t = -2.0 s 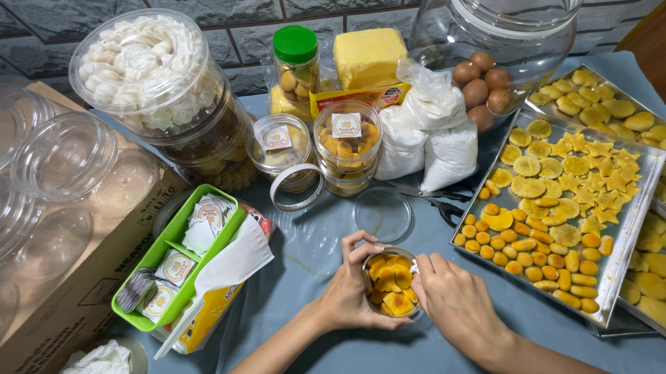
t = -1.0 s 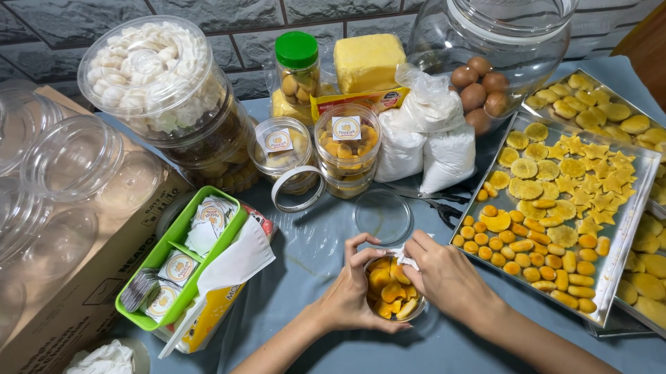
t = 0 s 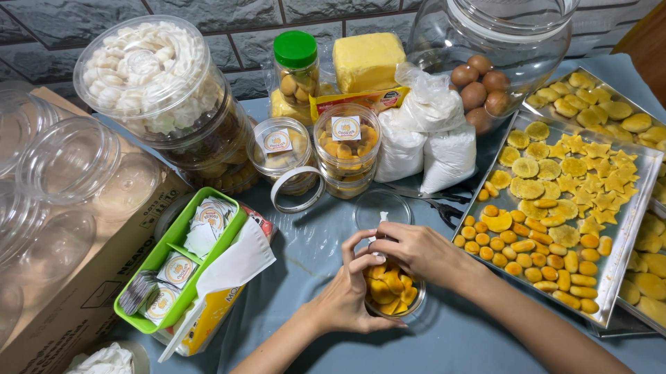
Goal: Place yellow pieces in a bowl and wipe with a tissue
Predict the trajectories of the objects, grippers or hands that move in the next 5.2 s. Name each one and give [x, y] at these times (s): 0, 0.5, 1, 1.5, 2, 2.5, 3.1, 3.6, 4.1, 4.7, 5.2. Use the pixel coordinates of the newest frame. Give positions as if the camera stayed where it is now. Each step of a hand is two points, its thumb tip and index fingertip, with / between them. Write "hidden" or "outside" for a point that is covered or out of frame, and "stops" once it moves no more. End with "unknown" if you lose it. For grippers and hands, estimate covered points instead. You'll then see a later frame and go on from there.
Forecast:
crumpled white tissue: [379, 237] [409, 252] [400, 254] [369, 268] [407, 263] [388, 234] [410, 265] [379, 251] [424, 292] [413, 226] [359, 218]
open clear jar of yellow cookies: [393, 288] [390, 279] [398, 289] [396, 292] [393, 284] [395, 287] [383, 289] [392, 302] [388, 297] [373, 337] [373, 337]
left hand: [404, 325]/[381, 257] [406, 315]/[382, 256] [408, 326]/[389, 265] [405, 330]/[379, 259] [405, 326]/[383, 259] [404, 325]/[386, 259] [402, 332]/[389, 259] [398, 331]/[383, 257] [402, 333]/[387, 256] [358, 242]/[357, 231] [379, 244]/[348, 186]
right hand: [388, 253]/[374, 252] [411, 263]/[421, 262] [396, 261]/[391, 250] [378, 278]/[362, 262] [413, 280]/[406, 266] [397, 265]/[361, 236] [415, 272]/[423, 274] [384, 273]/[378, 267] [420, 296]/[431, 296] [421, 228]/[415, 207] [402, 203]/[364, 222]

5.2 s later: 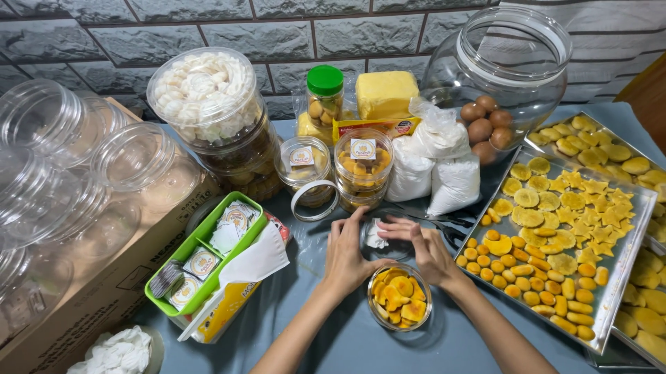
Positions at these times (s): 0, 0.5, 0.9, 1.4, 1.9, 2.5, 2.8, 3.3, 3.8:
crumpled white tissue: [376, 235] [374, 234] [377, 221] [374, 225] [372, 224] [373, 229] [357, 256] [361, 247] [366, 252]
clear round plastic lid: [385, 236] [386, 235] [367, 233] [359, 238] stops
left hand: [392, 262]/[366, 205] [394, 265]/[363, 212] [387, 255]/[357, 206] [337, 218]/[361, 199] [343, 217]/[372, 207] [350, 230]/[372, 211] [339, 227]/[366, 207] [344, 225]/[365, 205] [344, 226]/[368, 205]
right hand: [418, 223]/[379, 239] [379, 247]/[378, 236] [381, 231]/[382, 222] [377, 235]/[376, 227] [375, 239]/[375, 226] [375, 241]/[375, 233] [363, 259]/[360, 257] [364, 254]/[362, 248] [366, 259]/[365, 253]

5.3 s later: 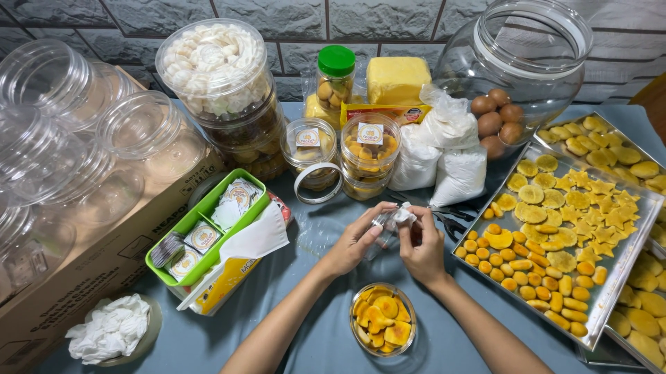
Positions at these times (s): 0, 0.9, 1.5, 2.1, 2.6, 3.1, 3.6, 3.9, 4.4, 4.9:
crumpled white tissue: [403, 215] [379, 239] [388, 241] [384, 240] [390, 240] [407, 214] [378, 234] [386, 221] [381, 232] [381, 228]
clear round plastic lid: [385, 229] [372, 218] [378, 221] [379, 223] [379, 224] [383, 236] [367, 228] [374, 234] stops
left hand: [381, 228]/[393, 202] [376, 216]/[374, 187] [384, 248]/[383, 194] [388, 253]/[387, 200] [379, 241]/[383, 200] [373, 226]/[399, 209] [342, 208]/[367, 198] [359, 221]/[380, 207] stops
right hand: [403, 219]/[402, 215] [383, 248]/[377, 239] [384, 248]/[382, 246] [383, 249]/[382, 249] [384, 241]/[388, 241] [405, 224]/[411, 225] [380, 242]/[381, 239] [386, 233]/[385, 227] [383, 249]/[383, 232] [388, 245]/[385, 228]

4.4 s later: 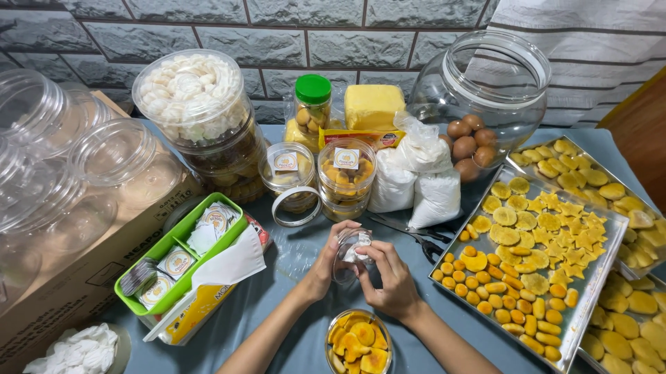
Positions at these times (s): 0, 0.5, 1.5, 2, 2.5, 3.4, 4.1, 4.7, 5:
crumpled white tissue: [358, 249] [358, 245] [326, 228] [327, 225] [323, 225] [352, 230] [369, 254] [361, 259] [380, 234]
clear round plastic lid: [352, 257] [350, 254] [329, 227] [328, 220] [333, 222] [352, 237] [367, 251] [369, 247] [375, 252]
left hand: [337, 240]/[358, 228] [336, 240]/[356, 227] [303, 205]/[326, 193] [301, 198]/[327, 185] [318, 200]/[341, 192] [342, 213]/[365, 206] [350, 231]/[374, 220] [348, 230]/[376, 220] [361, 233]/[383, 219]
right hand: [360, 267]/[360, 250] [365, 263]/[362, 246] [332, 240]/[327, 233] [333, 240]/[325, 232] [336, 246]/[322, 231] [367, 253]/[354, 233] [380, 274]/[369, 257] [373, 273]/[361, 259] [388, 248]/[383, 237]

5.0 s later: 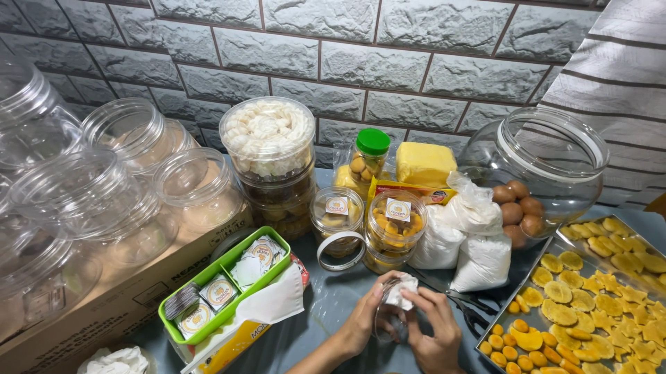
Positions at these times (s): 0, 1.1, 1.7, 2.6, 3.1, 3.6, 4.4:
crumpled white tissue: [401, 291] [385, 307] [383, 299] [376, 298] [379, 299] [391, 280] [376, 301]
clear round plastic lid: [393, 309] [388, 304] [386, 302] [378, 293] [378, 299] stops
left hand: [381, 287]/[404, 275] [374, 281]/[398, 271] [375, 281]/[395, 268] [359, 269]/[381, 260] [365, 274]/[389, 265] [366, 269]/[388, 262] [372, 276]/[392, 269]
right hand: [408, 307]/[404, 294] [397, 321]/[386, 305] [397, 309]/[390, 295] [389, 305]/[379, 293] [393, 306]/[384, 290] [399, 288]/[400, 271] [389, 307]/[379, 295]

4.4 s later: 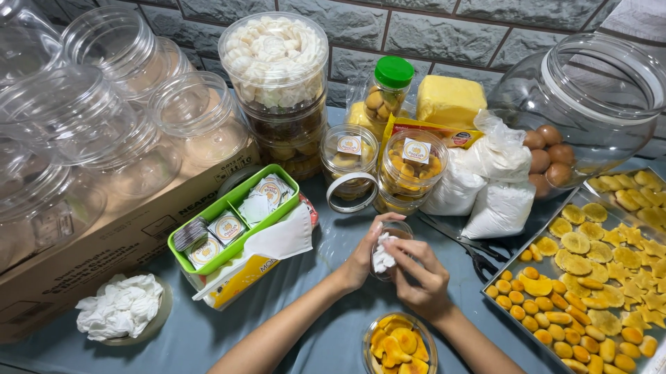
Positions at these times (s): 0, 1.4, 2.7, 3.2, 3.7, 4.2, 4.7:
crumpled white tissue: [384, 252] [370, 265] [392, 238] [395, 246] [415, 234] [383, 257] [398, 246]
clear round plastic lid: [390, 249] [379, 235] [389, 246] [396, 254] [402, 255] [391, 239] [392, 239]
left hand: [381, 228]/[402, 220] [353, 210]/[384, 207] [413, 271]/[386, 218] [405, 275]/[403, 228] [407, 272]/[408, 241] [403, 268]/[382, 219] [405, 262]/[382, 229]
right hand: [397, 259]/[387, 247] [380, 273]/[372, 260] [399, 242]/[396, 241] [398, 243]/[394, 242] [422, 235]/[419, 236] [391, 257]/[379, 257] [404, 248]/[403, 250]

